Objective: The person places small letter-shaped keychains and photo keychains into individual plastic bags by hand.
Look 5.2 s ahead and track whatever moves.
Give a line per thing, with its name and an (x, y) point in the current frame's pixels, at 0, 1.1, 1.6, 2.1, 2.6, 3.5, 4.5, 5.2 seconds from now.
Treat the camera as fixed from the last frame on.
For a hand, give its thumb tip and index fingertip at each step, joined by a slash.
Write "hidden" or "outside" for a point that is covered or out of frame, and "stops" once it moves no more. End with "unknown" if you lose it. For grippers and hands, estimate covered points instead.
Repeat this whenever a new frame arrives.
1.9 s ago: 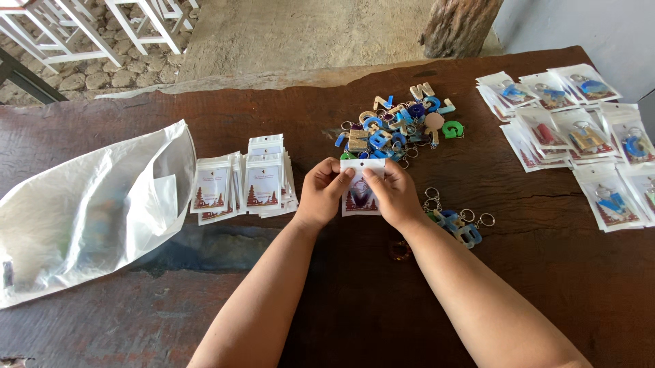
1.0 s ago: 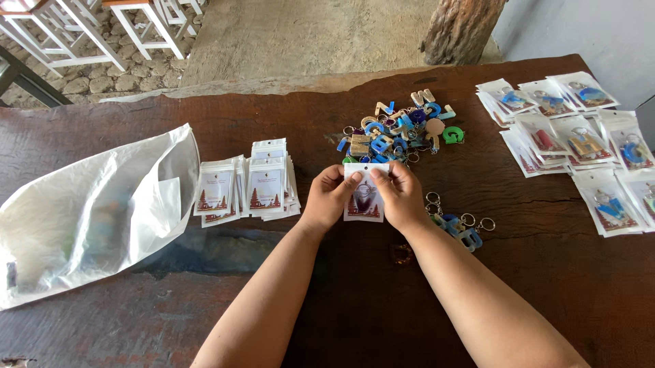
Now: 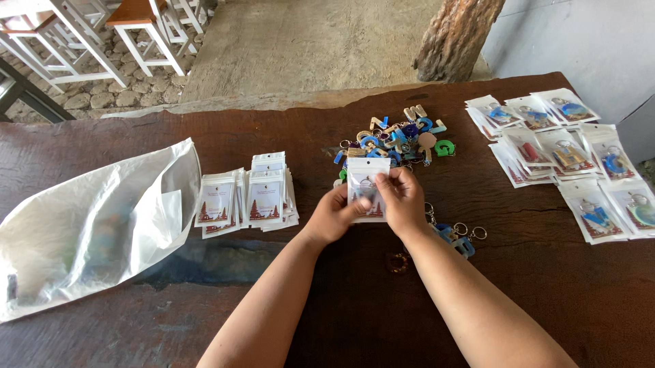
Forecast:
small plastic bag with purple heart keychain: (367, 189) (379, 173) (597, 196) (597, 203) (597, 210) stops
small plastic bag with printed card: (266, 199) (266, 199) (266, 199) (266, 199) (266, 199) (276, 178) (360, 175) (380, 182)
left hand: (378, 198)/(369, 196) (386, 229)/(379, 192) (379, 226)/(379, 188) (379, 225)/(380, 193) (374, 216)/(376, 200) (290, 186)/(261, 160) (369, 204)/(368, 180) (367, 208)/(372, 197)
right hand: (376, 177)/(380, 183) (378, 196)/(389, 179) (578, 213)/(593, 209) (587, 220)/(606, 213) (474, 195)/(483, 185) (366, 202)/(367, 200) (372, 188)/(374, 196) (365, 191)/(375, 202)

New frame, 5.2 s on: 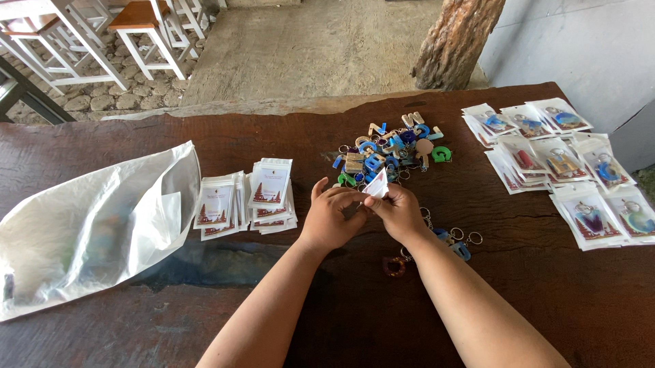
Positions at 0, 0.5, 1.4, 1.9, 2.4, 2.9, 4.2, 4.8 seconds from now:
small plastic bag with printed card: (377, 186) (371, 182) (373, 182) (353, 173) (329, 191) (330, 195) (329, 192) (319, 191)
left hand: (363, 211)/(368, 200) (355, 201)/(358, 195) (361, 201)/(361, 199) (348, 187)/(365, 180) (312, 177)/(335, 163) (331, 178)/(340, 172) (317, 171)/(341, 172) (307, 169)/(326, 171)
right hand: (361, 194)/(371, 205) (356, 193)/(364, 206) (368, 197)/(372, 205) (360, 197)/(361, 204) (344, 205)/(347, 213) (350, 204)/(352, 209) (327, 245)/(333, 187) (326, 249)/(324, 208)

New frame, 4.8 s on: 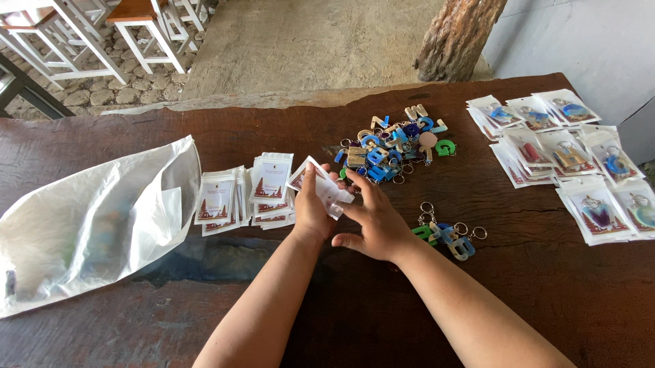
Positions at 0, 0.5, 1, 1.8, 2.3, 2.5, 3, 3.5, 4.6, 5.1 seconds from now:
small plastic bag with printed card: (321, 187) (319, 188) (318, 188) (310, 186) (319, 187) (320, 187) (320, 187) (331, 190) (332, 181) (354, 168)
blue letter keychain: (377, 175) (377, 175) (381, 187) (353, 202) (346, 203) (340, 197) (321, 188) (326, 184) (324, 172) (344, 168)
left hand: (309, 165)/(328, 167) (304, 165)/(325, 166) (305, 165)/(326, 166) (282, 167)/(310, 161) (293, 166)/(322, 161) (296, 166)/(326, 161) (294, 167)/(324, 163) (327, 173)/(343, 167) (328, 174)/(337, 170) (344, 174)/(337, 167)
right hand: (328, 246)/(326, 205) (375, 195)/(380, 175) (376, 195)/(385, 182) (352, 212)/(352, 193) (340, 216)/(349, 195) (343, 211)/(359, 198) (331, 237)/(329, 190) (326, 246)/(335, 183) (340, 210)/(347, 187) (371, 184)/(373, 189)

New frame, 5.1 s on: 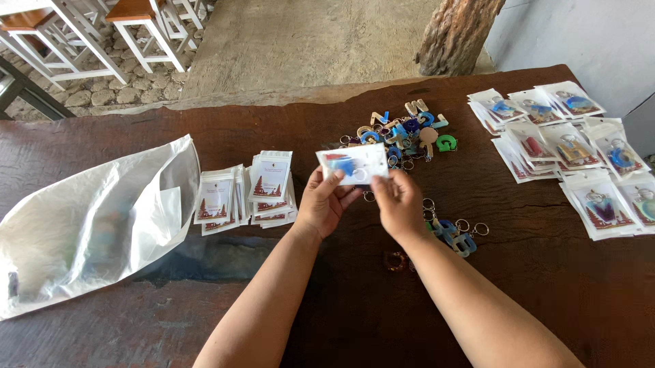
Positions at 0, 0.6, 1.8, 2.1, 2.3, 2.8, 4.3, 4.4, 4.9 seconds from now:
small plastic bag with printed card: (353, 165) (359, 192) (359, 201) (360, 201) (359, 201) (366, 197) (362, 199) (367, 199) (359, 202)
blue letter keychain: (343, 166) (359, 204) (358, 211) (359, 211) (358, 211) (365, 207) (362, 210) (368, 209) (356, 212)
left hand: (343, 171)/(336, 164) (370, 187)/(362, 186) (365, 189)/(360, 189) (364, 186)/(360, 190) (361, 186)/(356, 190) (363, 186)/(357, 190) (365, 189)/(361, 187) (368, 189)/(364, 188) (358, 184)/(349, 198)
right hand: (371, 181)/(373, 186) (371, 184)/(372, 191) (365, 185)/(368, 198) (366, 182)/(368, 196) (365, 187)/(366, 197) (372, 184)/(374, 194) (365, 186)/(369, 197) (373, 182)/(376, 192) (369, 184)/(371, 195)

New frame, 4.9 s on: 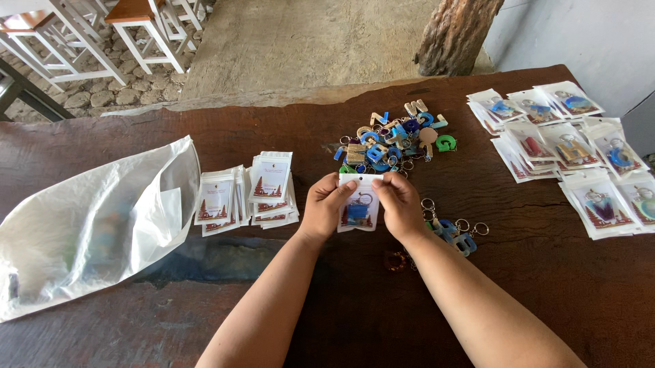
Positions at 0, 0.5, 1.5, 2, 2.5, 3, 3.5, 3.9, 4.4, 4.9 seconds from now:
small plastic bag with printed card: (359, 201) (370, 191) (364, 183) (353, 195) (359, 196) (355, 181) (397, 167) (537, 150) (625, 199) (616, 196)
blue letter keychain: (356, 212) (369, 202) (363, 194) (352, 203) (357, 206) (358, 193) (406, 177) (545, 165) (633, 210) (617, 203)
left hand: (358, 184)/(349, 198) (372, 188)/(366, 198) (348, 186)/(352, 205) (338, 174)/(344, 198) (342, 176)/(351, 198) (334, 172)/(342, 187) (347, 178)/(360, 174) (371, 197)/(372, 175) (374, 205)/(379, 190) (376, 206)/(381, 192)
right hand: (369, 184)/(371, 194) (382, 169)/(379, 179) (388, 179)/(386, 200) (373, 186)/(365, 202) (386, 180)/(380, 197) (347, 204)/(372, 190) (375, 189)/(391, 173) (497, 181)/(520, 164) (599, 210)/(623, 208) (569, 203)/(596, 193)

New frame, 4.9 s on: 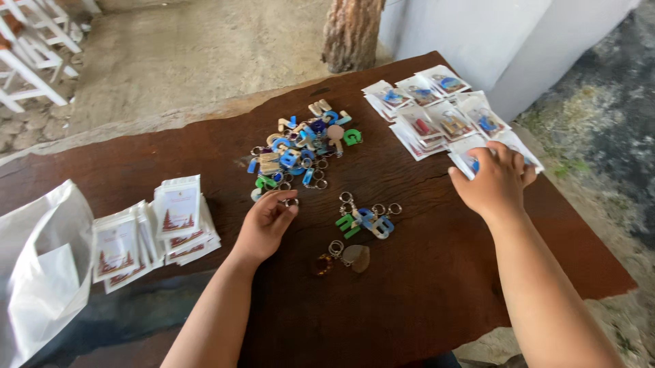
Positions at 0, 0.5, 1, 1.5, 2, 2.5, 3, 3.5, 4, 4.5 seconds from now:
small plastic bag with printed card: (474, 158) (433, 171) stops
blue letter keychain: (476, 165) (436, 174) stops
small plastic bag with printed card: (179, 208) (179, 208) (182, 200) (199, 176) (257, 179) (271, 184) (270, 178) (267, 181) (272, 178) (266, 177)
left hand: (293, 210)/(295, 195) (262, 206)/(264, 197) (204, 202)/(184, 203) (199, 191)/(200, 184) (256, 205)/(256, 188) (271, 205)/(269, 197) (258, 194)/(260, 197) (252, 196)/(252, 199) (261, 200)/(266, 188) (260, 196)/(262, 193)
right hand: (453, 170)/(471, 157) (278, 202)/(282, 191) (264, 212)/(266, 213) (265, 195)/(271, 198) (274, 179)/(280, 187) (263, 184)/(277, 200) (256, 190)/(269, 203) (264, 194)/(271, 207) (270, 195)/(271, 204) (270, 190)/(281, 205)

